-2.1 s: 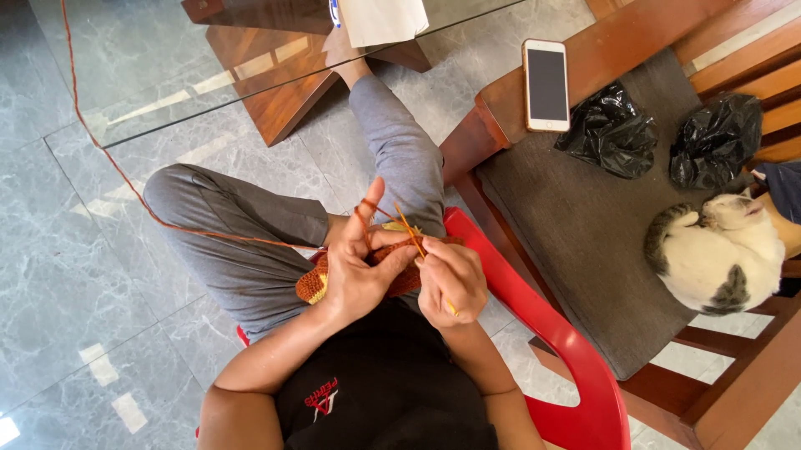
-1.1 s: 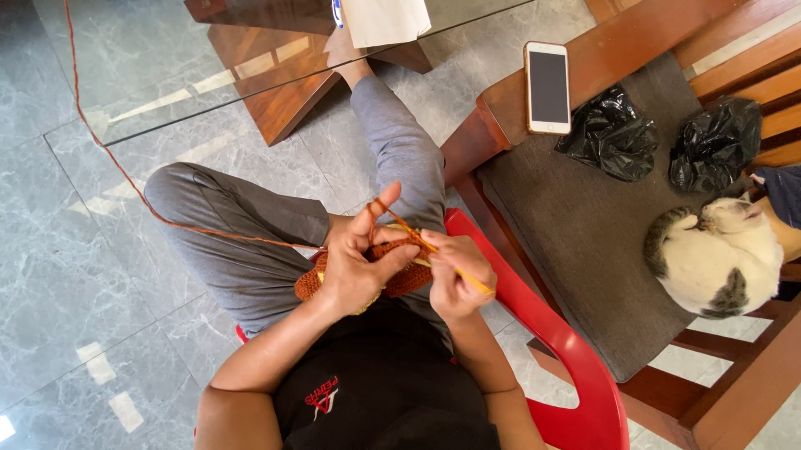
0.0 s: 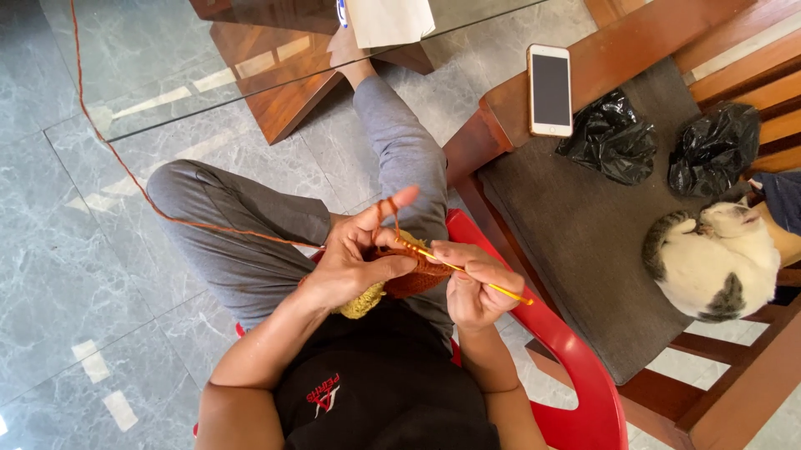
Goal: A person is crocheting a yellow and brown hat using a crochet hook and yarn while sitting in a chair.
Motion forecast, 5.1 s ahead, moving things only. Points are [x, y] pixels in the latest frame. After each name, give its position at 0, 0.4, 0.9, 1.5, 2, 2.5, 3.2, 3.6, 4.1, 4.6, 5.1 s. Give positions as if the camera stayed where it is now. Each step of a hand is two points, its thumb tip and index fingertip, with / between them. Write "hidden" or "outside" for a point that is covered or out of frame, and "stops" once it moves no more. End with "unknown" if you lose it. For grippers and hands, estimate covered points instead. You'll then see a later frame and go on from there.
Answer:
orange-gold crochet hook: [463, 271] [471, 268] [481, 281] [472, 234] [475, 243] [455, 236] [454, 259] [399, 170] [445, 123] [423, 176] [495, 150]
yellow and brown crocheted hat: [390, 275] [392, 277] [387, 284] [393, 276] [397, 277] [393, 272] [389, 266] [365, 215] [367, 181] [366, 210] [369, 188]
left hand: [411, 269]/[410, 195] [407, 264]/[410, 199] [378, 276]/[409, 230] [391, 233]/[381, 242] [418, 271]/[387, 169] [404, 249]/[390, 184] [387, 231]/[369, 186] [391, 178]/[371, 104] [391, 145]/[377, 91] [402, 172]/[378, 94] [397, 156]/[405, 91]
right hand: [465, 272]/[472, 272] [472, 269]/[478, 270] [487, 279]/[490, 279] [483, 234]/[481, 233] [473, 241]/[483, 244] [461, 234]/[468, 235] [445, 250]/[459, 259] [405, 191]/[410, 200] [448, 125]/[451, 132] [431, 182]/[441, 193] [516, 152]/[511, 146]

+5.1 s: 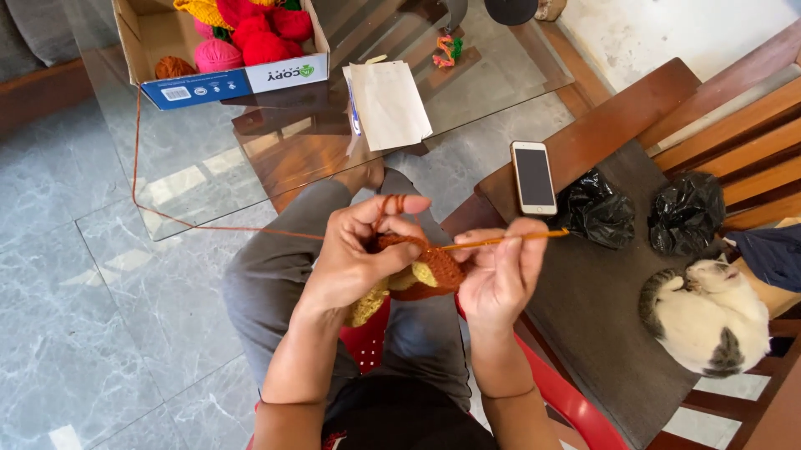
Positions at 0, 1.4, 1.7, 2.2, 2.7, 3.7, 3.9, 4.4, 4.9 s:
orange-gold crochet hook: [498, 240] [467, 160] [435, 168] [473, 172] [446, 172] [463, 169] [458, 173] [455, 182] [426, 175]
yellow and brown crocheted hat: [400, 278] [418, 243] [413, 239] [410, 240] [410, 233] [411, 236] [411, 233] [413, 235] [409, 244]
left hand: [422, 251]/[426, 202] [435, 174]/[389, 124] [425, 176]/[395, 131] [407, 194]/[406, 151] [422, 183]/[402, 137] [410, 182]/[401, 146] [409, 180]/[402, 146] [408, 176]/[404, 150] [407, 175]/[394, 146]
right hand: [515, 242]/[510, 237] [455, 156]/[463, 159] [433, 170]/[438, 169] [481, 169]/[482, 171] [442, 170]/[448, 179] [470, 166]/[466, 172] [462, 170]/[460, 173] [454, 181]/[452, 184] [422, 177]/[421, 174]

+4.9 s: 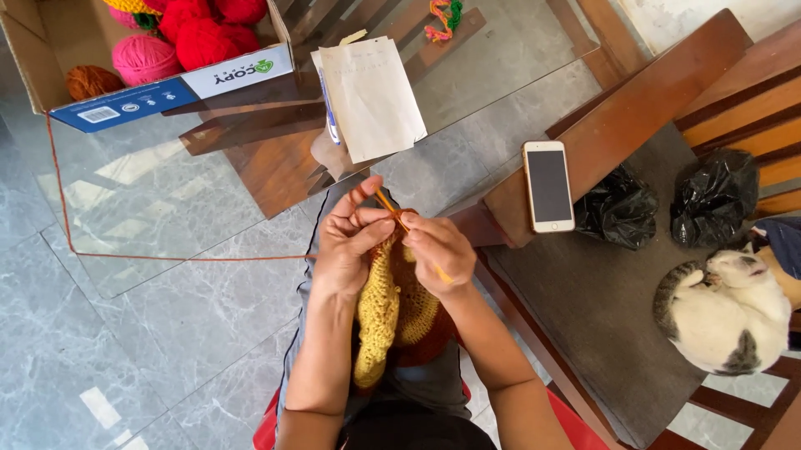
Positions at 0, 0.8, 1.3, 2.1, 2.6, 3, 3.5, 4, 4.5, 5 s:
orange-gold crochet hook: [413, 235] [451, 216] [460, 216] [451, 240] [425, 230] [431, 234] [471, 239] [449, 220] [468, 221] [460, 225]
left hand: [391, 222]/[374, 179] [398, 240]/[391, 217] [344, 249]/[356, 185] [393, 240]/[344, 171] [410, 236]/[360, 176] [396, 243]/[372, 176] [381, 250]/[378, 195] [410, 236]/[375, 176] [399, 252]/[388, 186] [396, 247]/[387, 187]
right hand: [408, 236]/[407, 237] [457, 213]/[456, 213] [472, 212]/[471, 211] [448, 238]/[452, 239] [424, 230]/[425, 232] [432, 235]/[432, 232] [485, 238]/[479, 234] [454, 220]/[452, 220] [483, 222]/[480, 217] [470, 224]/[468, 219]

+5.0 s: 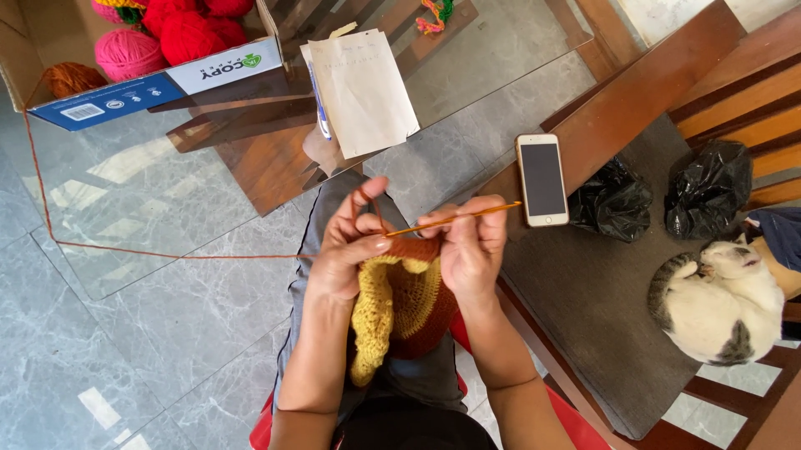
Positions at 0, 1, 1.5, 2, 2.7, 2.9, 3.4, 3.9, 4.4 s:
orange-gold crochet hook: [453, 220] [437, 214] [453, 218] [404, 233] [459, 220] [477, 218] [441, 249] [470, 247] [417, 240]
left hand: [389, 244]/[380, 182] [388, 233]/[373, 181] [385, 238]/[371, 187] [380, 230]/[367, 180] [379, 226]/[374, 216] [363, 218]/[356, 239] [408, 238]/[314, 175] [387, 246]/[347, 170] [407, 244]/[357, 178]
right hand: [463, 219]/[462, 214] [445, 212]/[442, 211] [462, 215]/[457, 215] [405, 235]/[404, 238] [467, 218]/[464, 216] [485, 217]/[479, 217] [428, 241]/[427, 241] [463, 241]/[467, 243] [409, 241]/[410, 243]

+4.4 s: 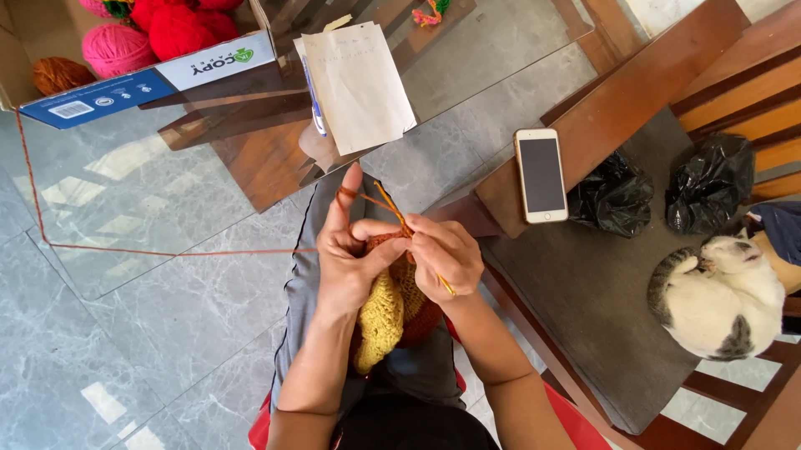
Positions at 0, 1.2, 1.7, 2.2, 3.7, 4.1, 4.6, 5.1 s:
orange-gold crochet hook: [414, 238] [423, 236] [452, 225] [465, 234] [461, 224] [453, 247] [433, 249] [410, 232]
left hand: [404, 242]/[353, 174] [397, 242]/[363, 180] [381, 241]/[367, 186] [384, 241]/[366, 190] [379, 231]/[373, 236] [403, 259]/[355, 170] [383, 241]/[356, 177] [407, 245]/[371, 187]
right hand: [406, 238]/[407, 241] [411, 231]/[418, 233] [467, 227]/[461, 226] [469, 236]/[464, 234] [470, 221]/[465, 220] [447, 240]/[449, 233] [429, 246]/[433, 248] [412, 236]/[413, 239]

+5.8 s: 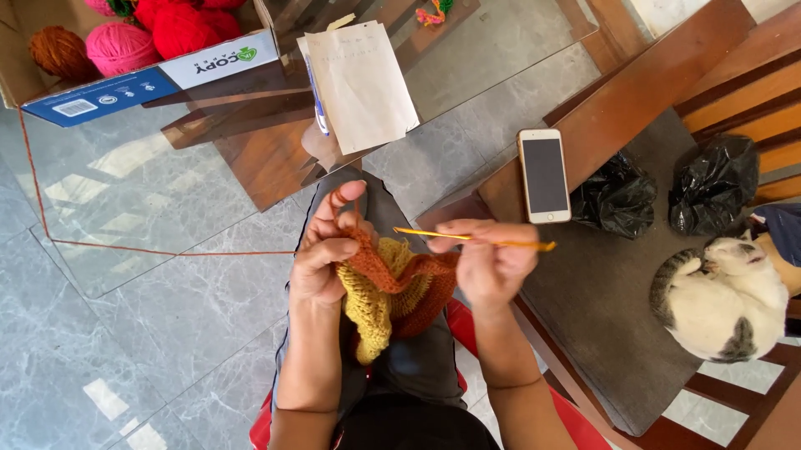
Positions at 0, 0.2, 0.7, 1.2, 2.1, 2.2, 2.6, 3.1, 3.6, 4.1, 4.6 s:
orange-gold crochet hook: [473, 239] [484, 229] [495, 214] [423, 220] [424, 229] [421, 231] [427, 230] [461, 211] [472, 238] [468, 240] [436, 230]
left hand: [360, 248]/[358, 182] [377, 238]/[361, 184] [401, 229]/[384, 188] [402, 219]/[395, 199] [411, 232]/[400, 190] [409, 229]/[399, 193] [417, 231]/[412, 213] [407, 227]/[404, 211] [405, 223]/[403, 206] [404, 223]/[402, 208] [396, 220]/[352, 168]
right hand: [476, 237]/[476, 234] [488, 225]/[489, 224] [496, 213]/[491, 210] [415, 218]/[410, 215] [424, 222]/[417, 226] [421, 225]/[415, 227] [430, 219]/[421, 221] [462, 213]/[447, 216] [472, 239]/[445, 230] [460, 237]/[440, 229] [418, 221]/[415, 211]

